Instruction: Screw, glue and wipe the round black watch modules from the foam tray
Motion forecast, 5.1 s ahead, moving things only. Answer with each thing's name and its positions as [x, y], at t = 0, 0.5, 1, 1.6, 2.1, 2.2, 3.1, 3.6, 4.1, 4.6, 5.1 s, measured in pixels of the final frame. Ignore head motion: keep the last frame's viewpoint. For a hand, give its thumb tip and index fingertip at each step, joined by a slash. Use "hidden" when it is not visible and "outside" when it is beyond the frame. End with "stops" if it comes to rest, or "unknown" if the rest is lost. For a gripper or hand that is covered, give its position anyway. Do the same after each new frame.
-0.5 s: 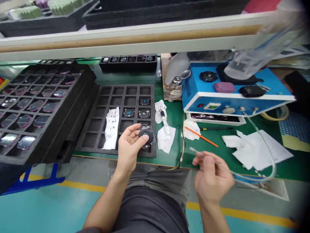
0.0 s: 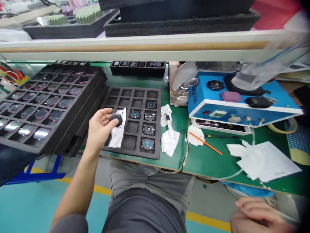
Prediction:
round black watch module: [116, 120] [130, 105] stops
round black watch module: [151, 105] [151, 105] [151, 105] [153, 100] [160, 130] [161, 132] [160, 126] [160, 126] [162, 129] [165, 131] [168, 133]
glue syringe with white plunger: [170, 126] [170, 126] [170, 126] [170, 126] [170, 126] [170, 125] [172, 102] [174, 102] [184, 100] [196, 95] [211, 107]
clear hose with nozzle: [232, 176] [245, 166] [246, 164] [251, 163] [237, 159] stops
left hand: [120, 120]/[112, 110] [132, 106]/[130, 98] [141, 96]/[139, 100] [154, 105]/[155, 99] [158, 133]/[165, 136] [158, 135]/[165, 139] [160, 126]/[158, 123] [160, 127]/[158, 124] [163, 130]/[157, 128] [168, 134]/[166, 126] [170, 135]/[169, 127]
right hand: [286, 227]/[241, 215] [226, 165]/[207, 170] [226, 162]/[208, 169] [222, 158]/[207, 165] [171, 132]/[173, 127] [173, 133]/[173, 128] [171, 97]/[167, 98] [174, 96]/[170, 96] [188, 93]/[181, 93] [204, 88]/[192, 85] [275, 82]/[219, 113]

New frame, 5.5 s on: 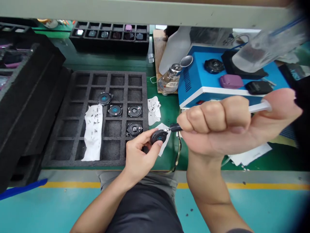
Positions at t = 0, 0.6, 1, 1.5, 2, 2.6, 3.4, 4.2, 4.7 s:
glue syringe with white plunger: [220, 117] [214, 120] [213, 120] [212, 120] [213, 119] [216, 119] [221, 119] [225, 118] [223, 120]
left hand: [161, 142]/[159, 130] [161, 142]/[160, 130] [161, 142]/[160, 131] [161, 142]/[160, 132] [162, 142]/[160, 134] [162, 141]/[157, 134] [160, 140]/[153, 132] [158, 137]/[149, 132] [161, 140]/[154, 134]
right hand: outside/[236, 130] [267, 93]/[233, 129] [266, 93]/[232, 128] [258, 91]/[233, 126] [268, 97]/[234, 126] [261, 91]/[236, 124] [279, 89]/[241, 126] outside/[245, 128] [295, 96]/[240, 127]

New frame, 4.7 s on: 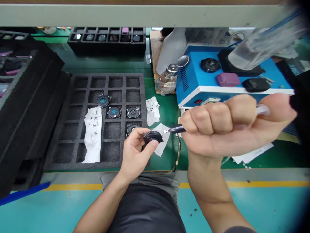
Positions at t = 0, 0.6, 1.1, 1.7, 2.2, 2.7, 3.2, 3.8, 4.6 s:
glue syringe with white plunger: [218, 120] [209, 122] [211, 123] [214, 122] [216, 122] [228, 122] [214, 129] [208, 132] [214, 132]
right hand: [284, 95]/[236, 126] [260, 96]/[229, 125] [296, 99]/[232, 129] [275, 100]/[235, 130] [285, 101]/[238, 130] [305, 100]/[244, 133] [277, 113]/[233, 137] [263, 118]/[231, 142] [267, 115]/[239, 143]

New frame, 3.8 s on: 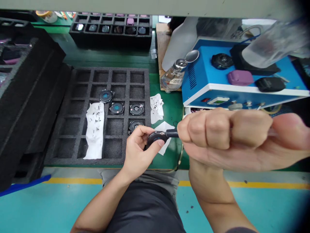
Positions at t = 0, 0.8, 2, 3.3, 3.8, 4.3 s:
round black watch module: [157, 138] [157, 137] [153, 135] [155, 135] [152, 133] [144, 131]
glue syringe with white plunger: [223, 132] [227, 132] [233, 134] [230, 132] [254, 102] [162, 115]
left hand: [165, 141]/[156, 136] [164, 139]/[152, 136] [157, 136]/[146, 133] [158, 136]/[153, 130] [156, 134]/[150, 129] [148, 131]/[142, 120]
right hand: [302, 118]/[246, 144] [305, 114]/[255, 144] outside/[262, 147] outside/[256, 143] unknown

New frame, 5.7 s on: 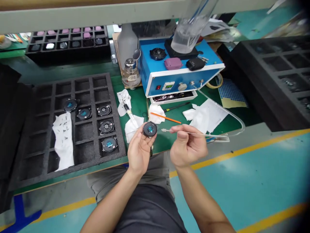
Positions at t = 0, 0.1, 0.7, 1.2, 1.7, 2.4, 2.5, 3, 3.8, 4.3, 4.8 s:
clear hose with nozzle: [241, 129] [230, 126] [210, 117] [209, 116] [210, 117] [222, 117] [224, 117] [228, 117] [227, 116] stops
left hand: [141, 130]/[146, 125] [141, 131]/[147, 124] [147, 131]/[149, 123] stops
right hand: [181, 132]/[182, 128] [175, 130]/[174, 127] [171, 126]/[169, 122] [169, 125]/[168, 122] [169, 125]/[167, 122] [166, 126]/[166, 122] [165, 126]/[165, 122] [164, 125]/[162, 123] stops

